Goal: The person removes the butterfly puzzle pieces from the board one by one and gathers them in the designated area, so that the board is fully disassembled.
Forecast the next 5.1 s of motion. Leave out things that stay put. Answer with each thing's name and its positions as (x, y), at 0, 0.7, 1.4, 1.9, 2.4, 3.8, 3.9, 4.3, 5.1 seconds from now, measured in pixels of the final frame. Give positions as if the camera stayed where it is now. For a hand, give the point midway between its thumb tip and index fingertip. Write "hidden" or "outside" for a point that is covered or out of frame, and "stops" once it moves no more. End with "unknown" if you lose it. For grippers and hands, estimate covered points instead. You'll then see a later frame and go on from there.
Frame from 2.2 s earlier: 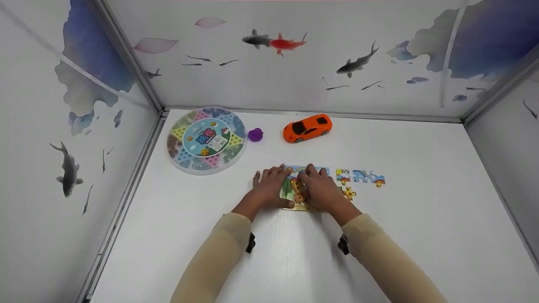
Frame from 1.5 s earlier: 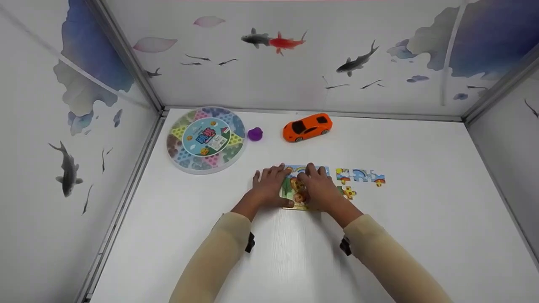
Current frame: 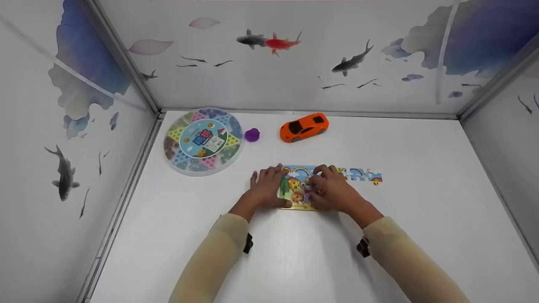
purple butterfly face puzzle piece: (312, 187) (345, 188) (361, 192) (360, 191) (360, 192) hidden hidden (361, 191) (361, 191)
right hand: (312, 191) (344, 194) (362, 198) (361, 198) (361, 199) (330, 192) (326, 193) (318, 189) (315, 188)

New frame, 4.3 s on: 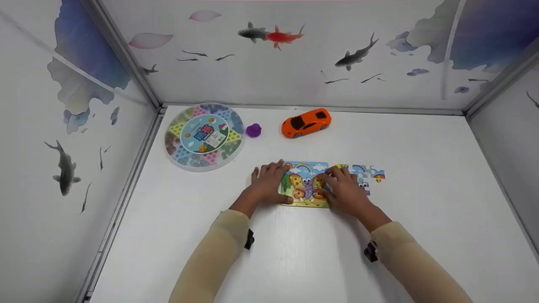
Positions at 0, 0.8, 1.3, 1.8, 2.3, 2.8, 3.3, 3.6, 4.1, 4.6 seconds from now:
yellow upper wing puzzle piece: (319, 183) (318, 182) (318, 181) (319, 181) (318, 182) (319, 182) (323, 181) (330, 182) (349, 182) (371, 185)
right hand: (320, 186) (316, 184) (318, 187) (318, 187) (316, 187) (319, 184) (328, 187) (335, 186) (356, 185) (375, 189)

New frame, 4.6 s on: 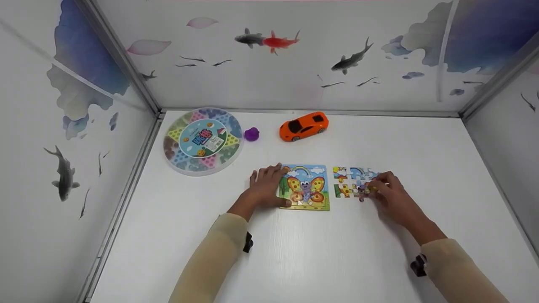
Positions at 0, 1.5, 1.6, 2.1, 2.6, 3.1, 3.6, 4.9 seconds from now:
yellow upper wing puzzle piece: (369, 188) (377, 191) stops
right hand: (373, 191) (380, 194) (380, 194) (380, 194) (374, 192) (330, 189) (294, 199) (286, 196)

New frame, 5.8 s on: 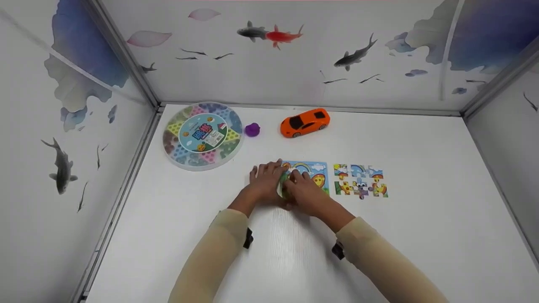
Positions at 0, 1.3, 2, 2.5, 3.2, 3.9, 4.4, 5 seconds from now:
green corner puzzle piece: (287, 194) (326, 198) (342, 207) (342, 206) (342, 206) hidden hidden hidden
right hand: (287, 195) (327, 205) (344, 214) (345, 213) (345, 212) (320, 203) (303, 197) (303, 195)

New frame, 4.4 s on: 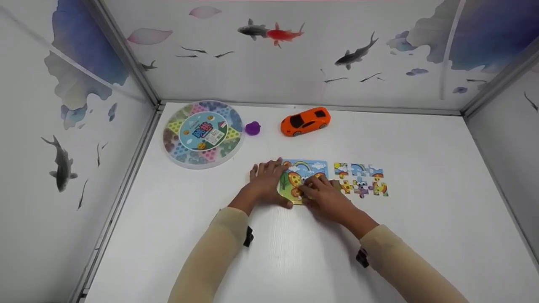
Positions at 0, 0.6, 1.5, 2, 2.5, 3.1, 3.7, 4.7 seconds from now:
butterfly lower body puzzle piece: (300, 194) (300, 195) (300, 194) (300, 194) (314, 194) (340, 197) (361, 204) (361, 204)
right hand: (303, 195) (303, 194) (302, 193) (305, 196) (317, 198) (344, 201) (367, 209) (364, 211)

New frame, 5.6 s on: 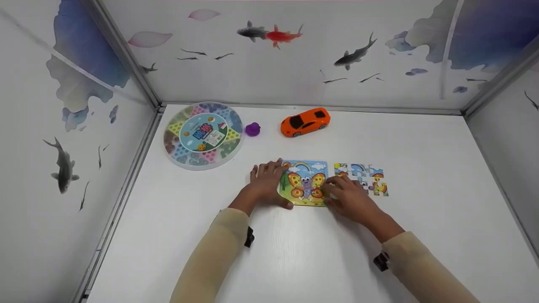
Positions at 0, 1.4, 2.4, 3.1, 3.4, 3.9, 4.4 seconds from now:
orange lower wing corner puzzle piece: (318, 195) (317, 194) (316, 195) (317, 194) (326, 194) (352, 197) (376, 204)
right hand: (325, 195) (316, 194) (314, 196) (318, 196) (328, 195) (350, 198) (377, 207)

